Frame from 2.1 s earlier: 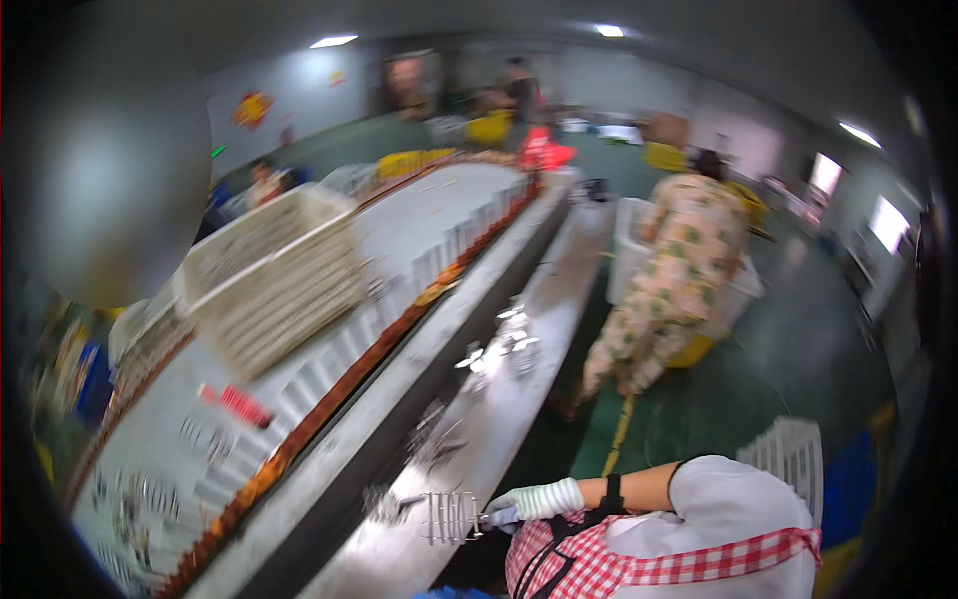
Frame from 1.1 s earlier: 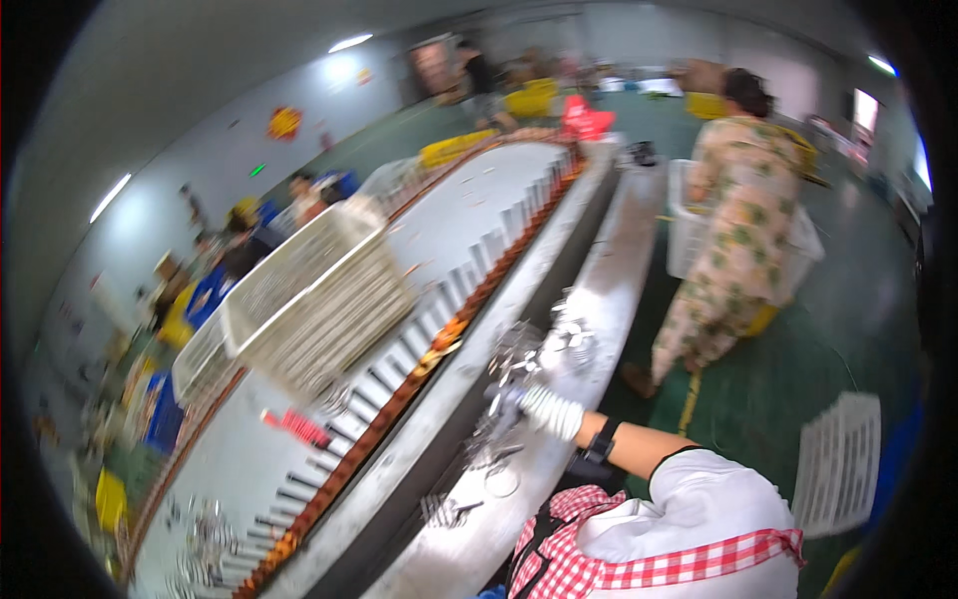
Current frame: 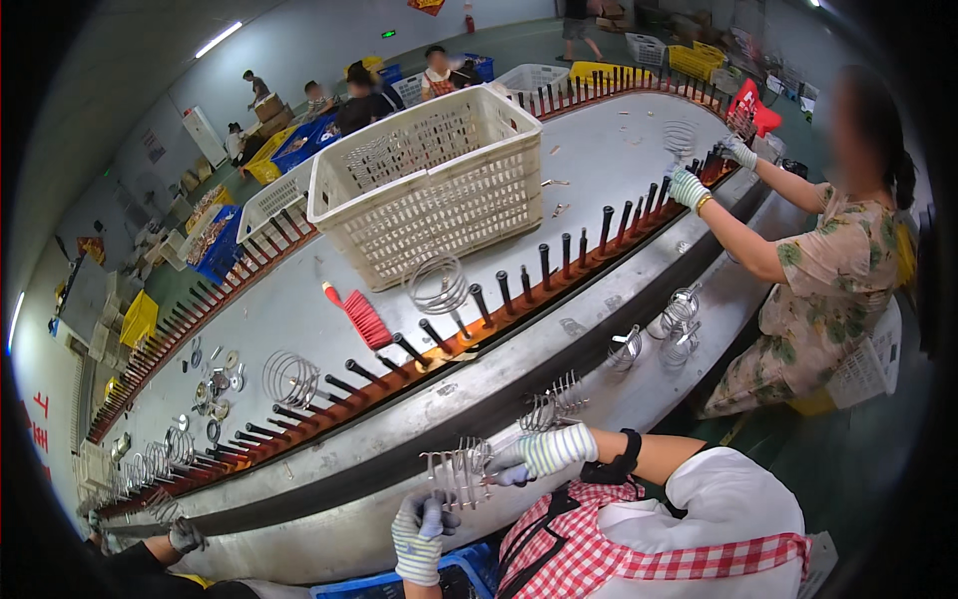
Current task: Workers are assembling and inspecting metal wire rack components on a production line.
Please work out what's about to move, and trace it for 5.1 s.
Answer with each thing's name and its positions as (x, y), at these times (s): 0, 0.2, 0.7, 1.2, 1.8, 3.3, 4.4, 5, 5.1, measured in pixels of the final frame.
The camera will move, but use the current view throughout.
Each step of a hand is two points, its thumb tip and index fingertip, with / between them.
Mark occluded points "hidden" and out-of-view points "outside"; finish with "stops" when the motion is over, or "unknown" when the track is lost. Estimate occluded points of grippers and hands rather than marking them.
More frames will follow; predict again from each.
coiled metal wire rack: (458, 472) (557, 288) (562, 195) (536, 193) (481, 238) (699, 173) (555, 240) stops
coiled metal wire rack: hidden hidden hidden hidden hidden hidden (649, 298) (640, 178) (647, 171)
left hand: (439, 505)/(433, 488) (434, 491)/(412, 467) (455, 590)/(447, 585) (495, 582)/(493, 580) (495, 559)/(498, 559) (506, 547)/(502, 548) (581, 405)/(577, 401) (527, 532)/(528, 528) (526, 544)/(528, 540)
right hand: (501, 484)/(490, 478) (559, 327)/(555, 327) (586, 238)/(583, 238) (546, 224)/(545, 215) (488, 266)/(489, 263) (668, 183)/(672, 193) (659, 349)/(635, 341) (639, 207)/(639, 208) (647, 204)/(649, 205)

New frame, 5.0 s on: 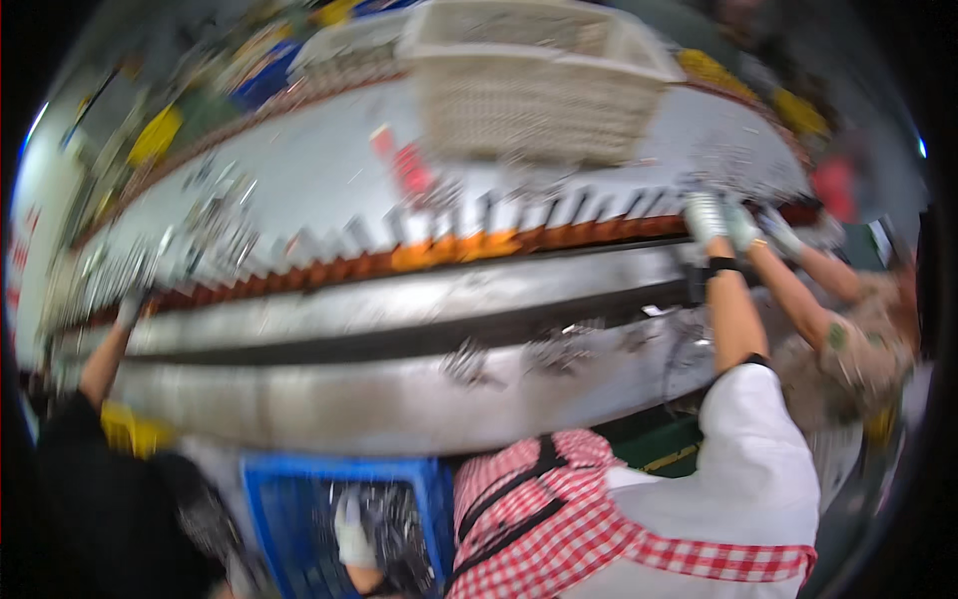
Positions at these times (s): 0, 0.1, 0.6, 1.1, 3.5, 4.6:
coiled metal wire rack: (709, 174) (722, 172) (620, 151) (620, 151) hidden hidden
coiled metal wire rack: hidden hidden (395, 547) (405, 558) (770, 168) (737, 138)
left hand: (351, 495)/(359, 489) (349, 503)/(357, 498) (400, 546)/(398, 552) (405, 558)/(413, 554) (532, 571)/(516, 567) (644, 564)/(619, 553)
right hand: (689, 205)/(689, 207) (700, 208)/(702, 211) (608, 268)/(605, 257) (499, 470)/(491, 454) (752, 196)/(749, 195) (727, 184)/(723, 175)

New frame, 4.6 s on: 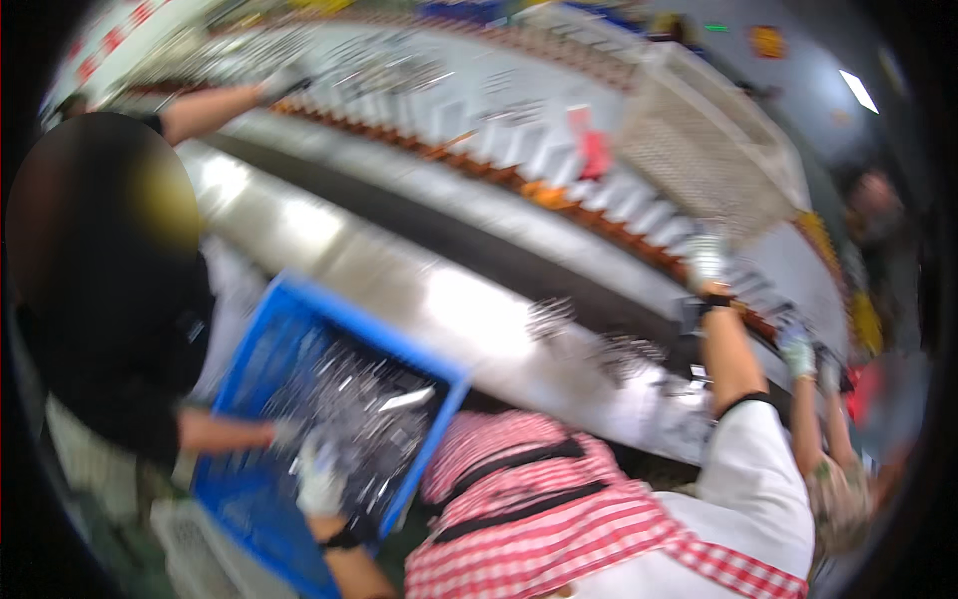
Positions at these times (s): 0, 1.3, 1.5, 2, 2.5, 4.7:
coiled metal wire rack: (709, 207) (746, 226) (773, 227) (773, 227) (773, 227) hidden
coiled metal wire rack: hidden (575, 471) (639, 479) (780, 405) (854, 395) (894, 335)
left hand: (326, 444)/(329, 428) (497, 507)/(487, 496) (550, 505)/(542, 498) (488, 538)/(475, 527) (528, 555)/(520, 549) (816, 536)/(810, 537)
right hand: (693, 258)/(693, 248) (711, 245)/(710, 240) (703, 296)/(712, 268) (746, 419)/(729, 436) (787, 435)/(770, 427) (779, 503)/(775, 504)

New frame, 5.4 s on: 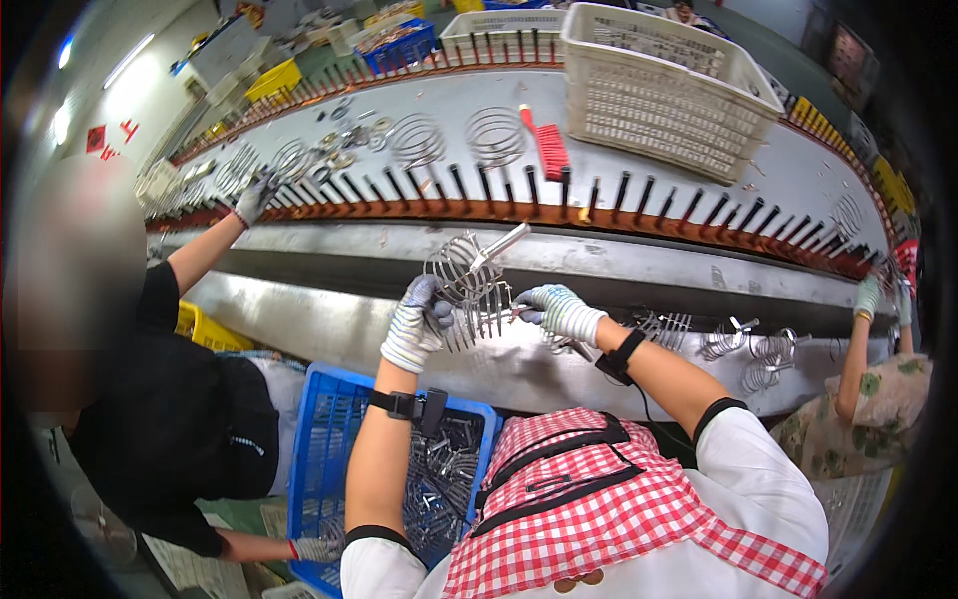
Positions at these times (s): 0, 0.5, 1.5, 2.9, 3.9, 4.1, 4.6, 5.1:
coiled metal wire rack: (476, 314) (545, 330) (804, 243) (918, 266) (890, 224) (890, 224) hidden hidden
coiled metal wire rack: (461, 267) (507, 292) (602, 350) (720, 330) stops
coiled metal wire rack: hidden hidden hidden hidden hidden hidden (744, 493) (817, 518)
left hand: (425, 280)/(433, 284) (488, 306)/(496, 306) (578, 376)/(589, 365) (762, 389)/(746, 385) (662, 528)/(661, 524) (676, 513)/(673, 515) (730, 507)/(726, 512) (793, 533)/(783, 533)
right hand: (524, 317)/(522, 306) (583, 336)/(585, 327) (791, 280)/(776, 275) (902, 281)/(894, 274) (865, 251)/(861, 247) (851, 289)/(843, 287) (862, 358)/(851, 357) (857, 460)/(847, 449)

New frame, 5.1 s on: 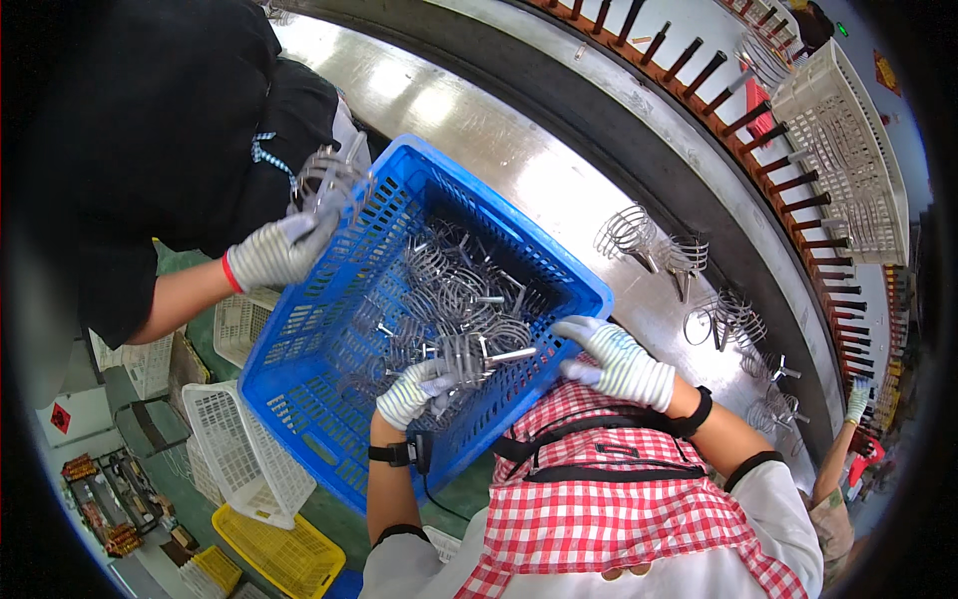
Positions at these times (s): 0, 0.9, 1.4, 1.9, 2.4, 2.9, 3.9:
coiled metal wire rack: (464, 359) (853, 345) (916, 346) (915, 319) (915, 319) (915, 319) hidden
coiled metal wire rack: hidden hidden (517, 337) (704, 404) (833, 420) (901, 389) (904, 358)
left hand: (454, 376)/(457, 378) (513, 359)/(507, 356) (421, 180)/(418, 160) (686, 402)/(678, 401) (791, 425)/(778, 430) (768, 427)/(762, 420) (680, 491)/(674, 486)
right hand: (571, 367)/(565, 331) (772, 371)/(747, 376) (884, 312)/(878, 312) (839, 331)/(840, 311) (813, 431)/(819, 413) (892, 370)/(891, 366) (859, 394)/(859, 384)

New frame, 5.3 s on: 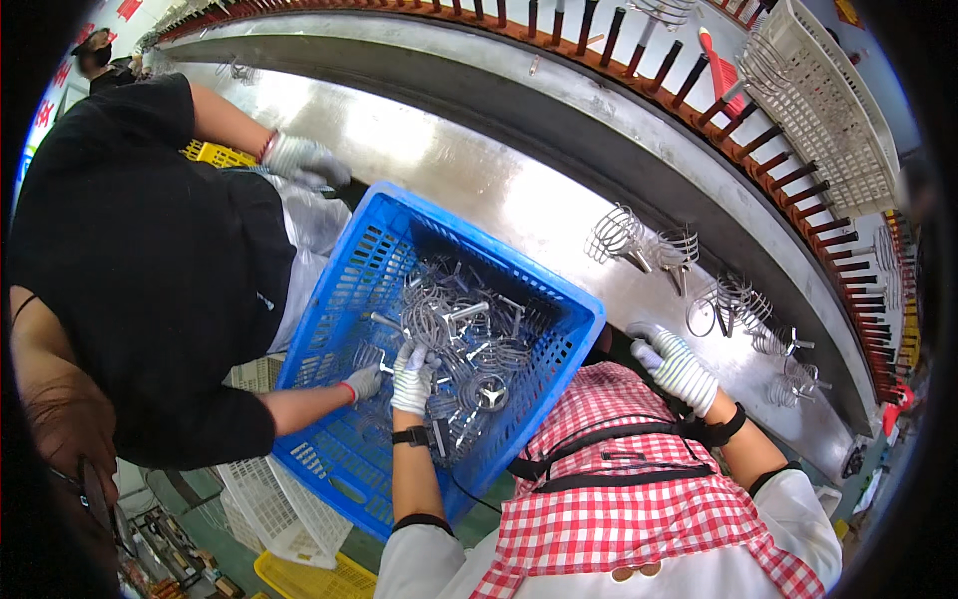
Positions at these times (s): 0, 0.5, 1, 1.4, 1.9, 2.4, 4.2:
coiled metal wire rack: hidden (645, 360) (807, 334) (884, 300) (854, 222) (887, 279) hidden
coiled metal wire rack: (428, 322) (551, 311) (632, 308) (638, 343) (671, 357) (750, 335) (876, 257)
left hand: (422, 348)/(423, 342) (581, 367)/(576, 349) (616, 332)/(617, 314) (615, 349)/(612, 329) (648, 375)/(646, 360) (742, 395)/(751, 381) (570, 421)/(562, 416)
right hand: (638, 349)/(633, 332) (631, 369)/(628, 347) (770, 351)/(757, 348) (868, 278)/(863, 270) (836, 235)/(839, 232) (794, 392)/(775, 365) (826, 274)/(821, 270)

